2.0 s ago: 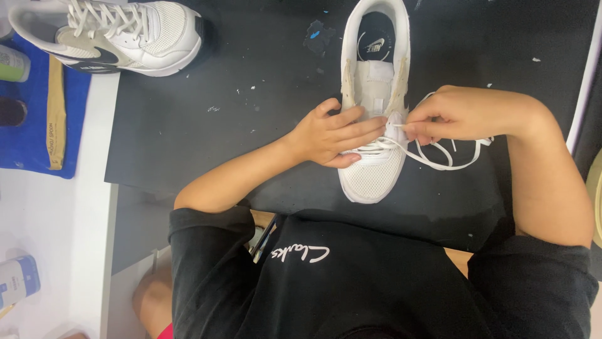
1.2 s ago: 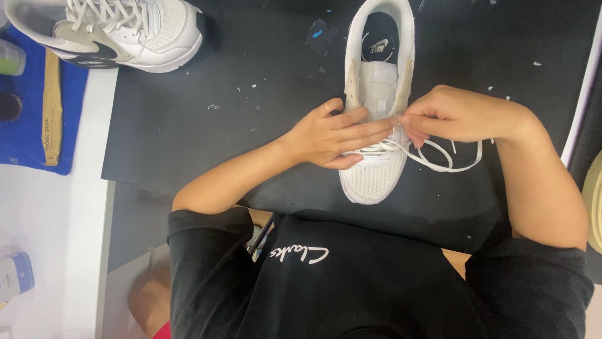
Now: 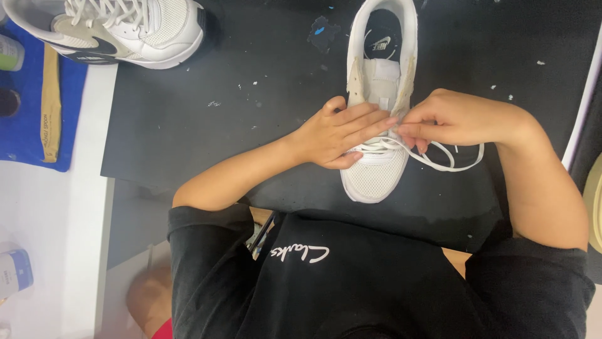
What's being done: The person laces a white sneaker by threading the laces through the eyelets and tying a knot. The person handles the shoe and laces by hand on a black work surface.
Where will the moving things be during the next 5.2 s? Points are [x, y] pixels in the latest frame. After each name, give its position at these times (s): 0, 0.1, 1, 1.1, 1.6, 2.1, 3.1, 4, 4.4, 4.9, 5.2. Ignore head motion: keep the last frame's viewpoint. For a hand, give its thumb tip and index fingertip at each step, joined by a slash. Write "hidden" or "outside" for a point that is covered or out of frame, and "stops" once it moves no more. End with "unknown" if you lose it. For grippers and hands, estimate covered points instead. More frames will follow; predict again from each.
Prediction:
white shoelace: [412, 147] [412, 147] [413, 146] [414, 147] [415, 140] [392, 126] [392, 132] [384, 116] [380, 122] [384, 131] [384, 132]
left hand: [359, 149]/[390, 116] [360, 149]/[389, 117] [387, 133]/[392, 117] [391, 137]/[394, 125] [378, 117]/[385, 110] [285, 35]/[295, 33] [372, 117]/[375, 116] outside [263, 2]/outside [376, 143]/[380, 119] [384, 130]/[383, 121]
right hand: [400, 135]/[407, 146] [403, 131]/[409, 145] [401, 91]/[414, 66] [398, 94]/[408, 60] [413, 89]/[411, 77] [414, 87]/[415, 73] [381, 106]/[391, 102] [396, 103]/[412, 108] [401, 143]/[401, 117] [405, 138]/[403, 126] [405, 139]/[396, 123]

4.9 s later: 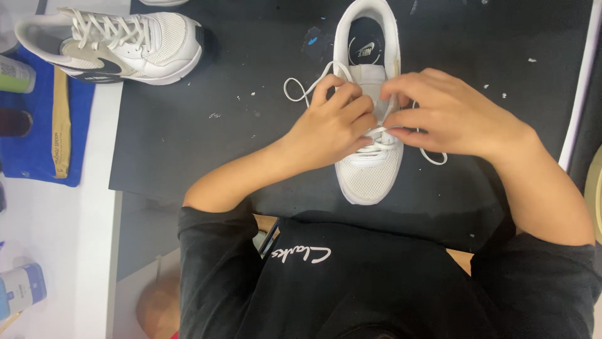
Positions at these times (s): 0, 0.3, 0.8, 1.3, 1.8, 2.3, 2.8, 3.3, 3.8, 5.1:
white shoelace: [375, 133] [376, 135] [375, 135] [378, 133] [370, 129] [371, 124] [389, 142] [425, 109] [410, 128] [386, 132]
left hand: [369, 145]/[370, 122] [376, 132]/[374, 123] [378, 134]/[376, 137] [371, 126]/[369, 121] [356, 97]/[349, 81] [341, 51]/[337, 56] [357, 198]/[372, 172] [391, 142]/[412, 139] [354, 182]/[360, 183] [292, 153]/[291, 154]
right hand: [396, 139]/[393, 127] [396, 140]/[386, 125] [396, 135]/[389, 124] [389, 130]/[383, 125] [376, 132]/[372, 112] [386, 113]/[389, 109] [383, 116]/[385, 112] [581, 32]/[530, 87] [461, 154]/[432, 125] [574, 140]/[570, 147]

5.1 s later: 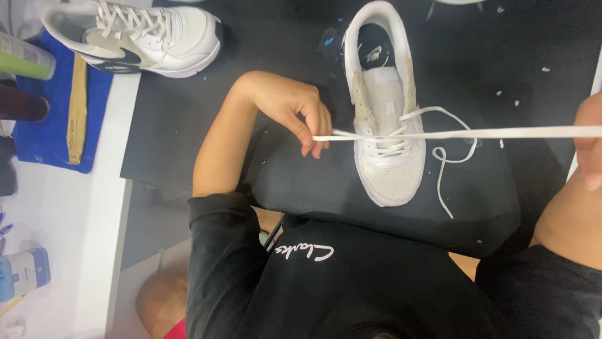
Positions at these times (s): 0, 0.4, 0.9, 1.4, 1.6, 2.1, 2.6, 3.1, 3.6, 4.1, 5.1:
white shoelace: [400, 137] [393, 141] [386, 146] [384, 147] [384, 147] [384, 147] [385, 146] [384, 148] stops
left hand: [306, 152]/[304, 153] [342, 138]/[334, 110] [368, 147]/[367, 136] [358, 136]/[351, 132] [358, 138]/[351, 135] [354, 141]/[346, 142] [357, 138]/[353, 137] [362, 142]/[355, 141] [361, 142]/[354, 143] [361, 144]/[353, 147] [363, 155]/[373, 121]
right hand: [593, 154]/[588, 161] [444, 162]/[429, 138] [386, 152]/[381, 137] [380, 145]/[385, 132] [378, 143]/[387, 131] [376, 148]/[383, 131] [373, 149]/[381, 131] [376, 150]/[386, 138] [376, 149]/[385, 137] [375, 148]/[383, 140] [381, 146]/[383, 136]

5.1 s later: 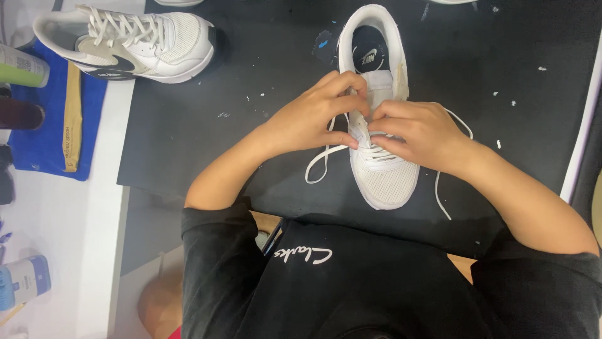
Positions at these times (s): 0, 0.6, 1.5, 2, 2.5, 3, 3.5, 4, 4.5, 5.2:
white shoelace: [378, 149] [375, 146] [386, 133] [396, 135] [405, 136] [413, 137] [408, 144] [396, 144] [396, 145] [400, 140]
left hand: [356, 152]/[365, 118] [360, 144]/[353, 116] [353, 144]/[345, 114] [346, 147]/[339, 118] [363, 127]/[357, 111] [363, 143]/[391, 123] [362, 151]/[382, 147] [365, 122]/[377, 114] [369, 123]/[380, 114] [374, 119]/[376, 120]
right hand: [374, 143]/[376, 132] [374, 134]/[375, 130] [457, 96]/[458, 102] unknown

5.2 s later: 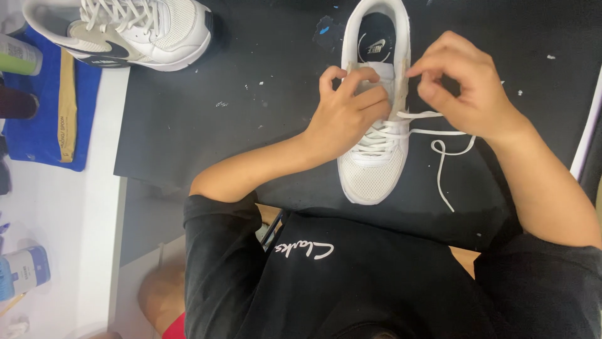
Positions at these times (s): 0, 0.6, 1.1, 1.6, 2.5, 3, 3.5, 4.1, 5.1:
white Nike sneaker: [374, 100] [392, 110] [388, 112] stops
white shoelace: [404, 134] [389, 115] [382, 118] [432, 129] [416, 141] [418, 147] [412, 144] [414, 153] [399, 149]
left hand: [378, 112]/[380, 113] outside/[20, 26] outside/[47, 89] [331, 170]/[343, 143] [338, 172]/[348, 150] [397, 155]/[399, 143] [379, 128]/[379, 125] [402, 164]/[399, 139] [389, 183]/[404, 120]
right hand: [409, 96]/[412, 87] [428, 87]/[411, 94] [397, 122]/[400, 108] [531, 110]/[522, 71] [419, 149]/[419, 134] [411, 156]/[430, 154] [425, 135]/[430, 126] [408, 161]/[406, 146] [419, 179]/[413, 169]

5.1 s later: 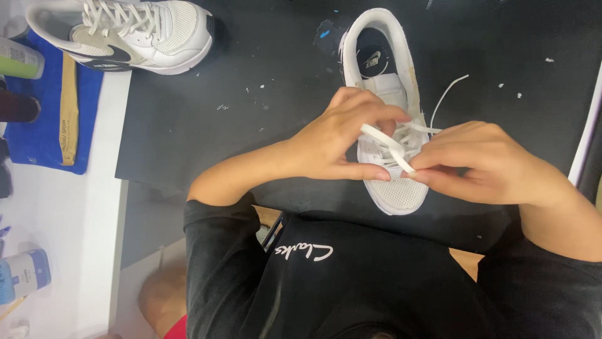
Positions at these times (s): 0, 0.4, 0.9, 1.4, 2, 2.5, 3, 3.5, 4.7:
white shoelace: [398, 149] [401, 157] [398, 160] [383, 177] [390, 150] [391, 148] [386, 149] stops
left hand: [388, 182]/[403, 119] [388, 154]/[387, 146] [376, 196]/[385, 202] [285, 238]/[311, 217] [374, 154]/[361, 175] [363, 140]/[349, 144] [367, 140]/[358, 156] [371, 137]/[366, 140] [368, 146]/[374, 105]
right hand: [417, 178]/[412, 168] [440, 205]/[430, 201] [417, 238]/[408, 229] [423, 261]/[427, 247] [400, 218]/[387, 200] [400, 137]/[387, 126] [378, 147]/[380, 137] [383, 139]/[383, 135] [393, 134]/[390, 131]

